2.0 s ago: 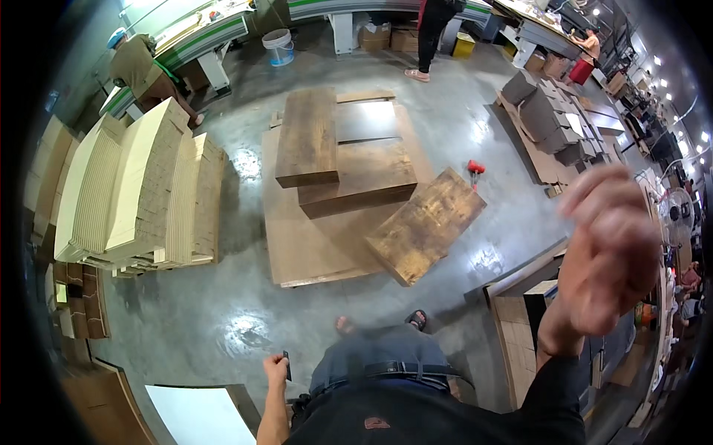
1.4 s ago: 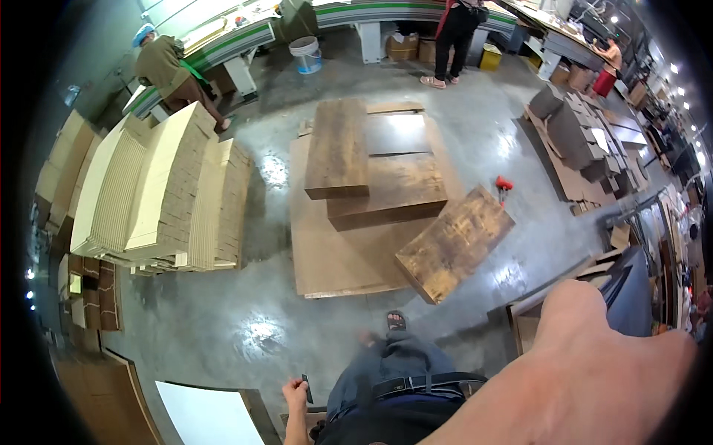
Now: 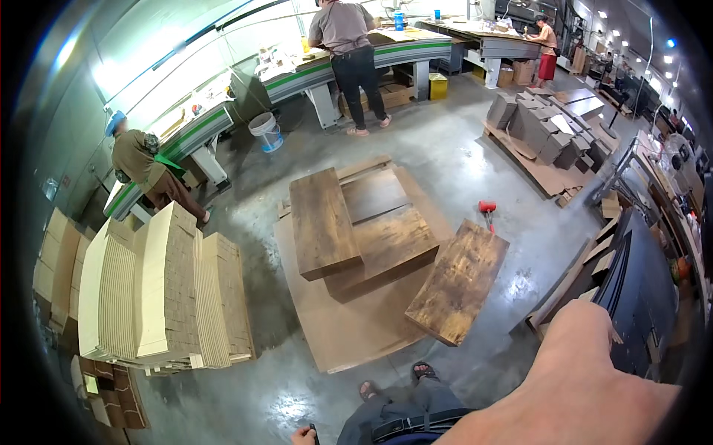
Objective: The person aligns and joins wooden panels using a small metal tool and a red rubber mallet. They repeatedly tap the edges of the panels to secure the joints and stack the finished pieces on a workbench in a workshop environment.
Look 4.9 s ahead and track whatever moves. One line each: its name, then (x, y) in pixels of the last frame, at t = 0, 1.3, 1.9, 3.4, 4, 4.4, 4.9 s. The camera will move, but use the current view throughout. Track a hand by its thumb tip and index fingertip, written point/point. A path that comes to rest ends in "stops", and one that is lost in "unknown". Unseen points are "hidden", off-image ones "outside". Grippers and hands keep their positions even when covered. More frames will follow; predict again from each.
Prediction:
small flat metal blade: (314, 434) hidden (250, 345) (318, 295) stops
stack of rustic brown wooden panels: (324, 222) (324, 222) (324, 222) (333, 242) stops
left hand: (316, 426)/(316, 424) (281, 375)/(283, 375) (255, 342)/(256, 340) (317, 291)/(322, 288) (309, 281)/(310, 277) (303, 272)/(305, 269) (315, 281)/(314, 277)
right hand: outside (363, 387)/(363, 383) (289, 369)/(293, 370) (361, 256)/(370, 249) (361, 256)/(369, 247) (355, 262)/(366, 248) (356, 267)/(365, 251)

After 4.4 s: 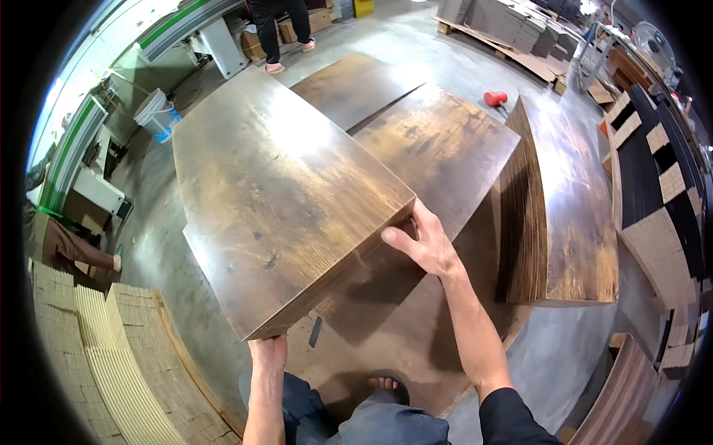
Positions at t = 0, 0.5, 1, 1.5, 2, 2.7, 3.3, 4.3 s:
stack of rustic brown wooden panels: (284, 200) (283, 201) (273, 197) (231, 198) (230, 194) (232, 181) (239, 154) (227, 168)
left hand: (256, 309)/(258, 298) (294, 328)/(287, 317) (279, 331)/(269, 317) (212, 324)/(212, 315) (159, 301)/(176, 296) (138, 247)/(154, 232) (152, 229)/(174, 213) (317, 288)/(312, 279)
right hand: (384, 233)/(392, 187) (386, 247)/(392, 196) (384, 264)/(387, 230) (334, 307)/(332, 268) (294, 331)/(286, 287) (334, 284)/(322, 235) (334, 283)/(320, 236) (408, 339)/(425, 318)

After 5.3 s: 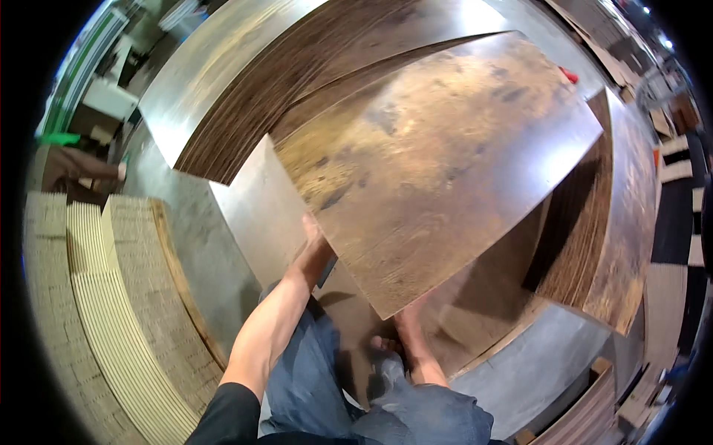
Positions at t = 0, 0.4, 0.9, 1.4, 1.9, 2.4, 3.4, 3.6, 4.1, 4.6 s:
small flat metal blade: (326, 271) (326, 271) (326, 271) (326, 271) (329, 271) (331, 270) (395, 169) stops
stack of rustic brown wooden panels: (435, 156) (435, 156) (451, 150) (443, 155) (428, 185) (460, 183) (468, 171) (454, 171) (468, 163) (466, 152)
left hand: (337, 201)/(340, 198) (339, 222)/(343, 208) (349, 225)/(349, 223) (323, 188)/(325, 184) (301, 215)/(311, 212) (339, 257)/(336, 244) (312, 183)/(311, 164) (309, 211)/(309, 191) (323, 213)/(331, 192) (322, 207)/(326, 185)
right hand: (395, 280)/(417, 263) (393, 295)/(410, 276) (400, 278)/(418, 262) (395, 294)/(405, 276) (397, 302)/(412, 284) (416, 302)/(429, 289) (415, 292)/(429, 280) (415, 290)/(432, 278) (395, 340)/(404, 326) (391, 373)/(393, 357)

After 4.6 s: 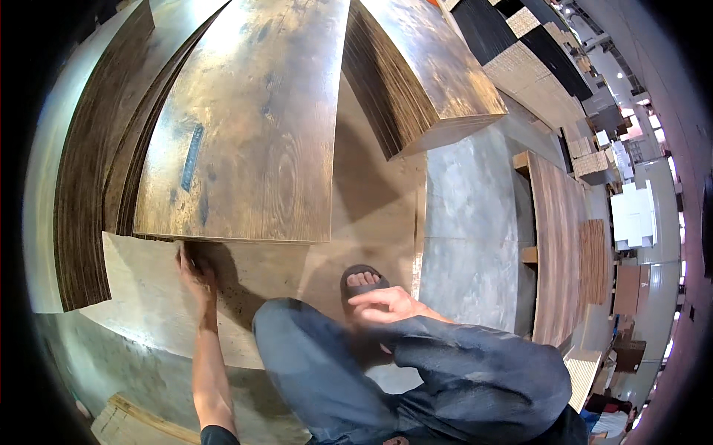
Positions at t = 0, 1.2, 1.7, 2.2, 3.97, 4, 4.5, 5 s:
stack of rustic brown wooden panels: (251, 111) (262, 103) (229, 101) (221, 115) (320, 329) (318, 327) (335, 321) (357, 326)
left hand: (197, 259)/(183, 239) (207, 259)/(186, 233) (187, 234)/(179, 219) (184, 242)/(175, 224) (300, 391)/(291, 384) (300, 389)/(292, 382) (312, 391)/(305, 384) (332, 399)/(328, 395)
right hand: (366, 313)/(352, 301) (453, 335)/(447, 321) (369, 255)/(373, 227) (300, 245)/(318, 203) (419, 336)/(407, 323) (418, 333)/(406, 322) (416, 341)/(407, 332) (423, 343)/(416, 337)

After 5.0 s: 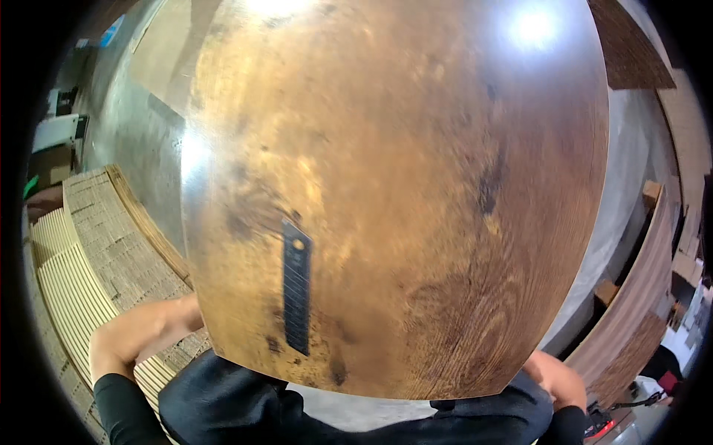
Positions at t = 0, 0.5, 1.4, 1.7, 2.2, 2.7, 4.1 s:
stack of rustic brown wooden panels: (396, 156) (415, 99) (434, 69) stops
left hand: (297, 262)/(301, 256) (298, 252)/(304, 249) outside outside outside outside unknown
right hand: (459, 279)/(455, 267) (484, 293)/(478, 284) outside outside outside/(565, 438) unknown

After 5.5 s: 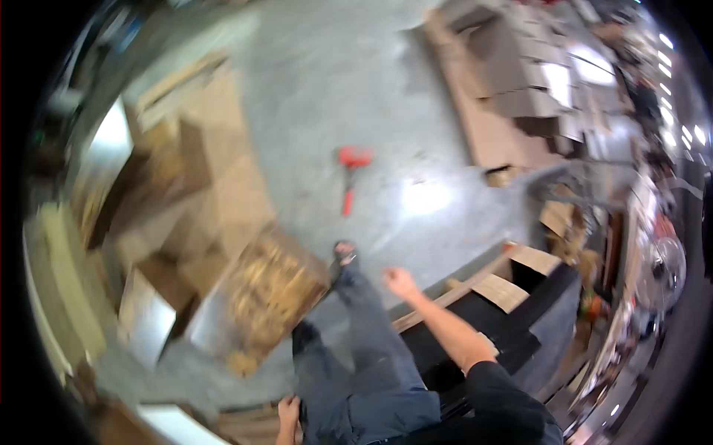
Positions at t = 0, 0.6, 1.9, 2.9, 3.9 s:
red rubber mallet: (351, 175) (347, 173) (361, 409) outside outside
left hand: (297, 400)/(295, 397) (345, 392)/(329, 395) (243, 394)/(245, 396) (239, 444)/(246, 436) outside
right hand: (377, 278)/(378, 272) (336, 214)/(338, 201) (348, 399)/(346, 399) outside (186, 443)/(187, 437)

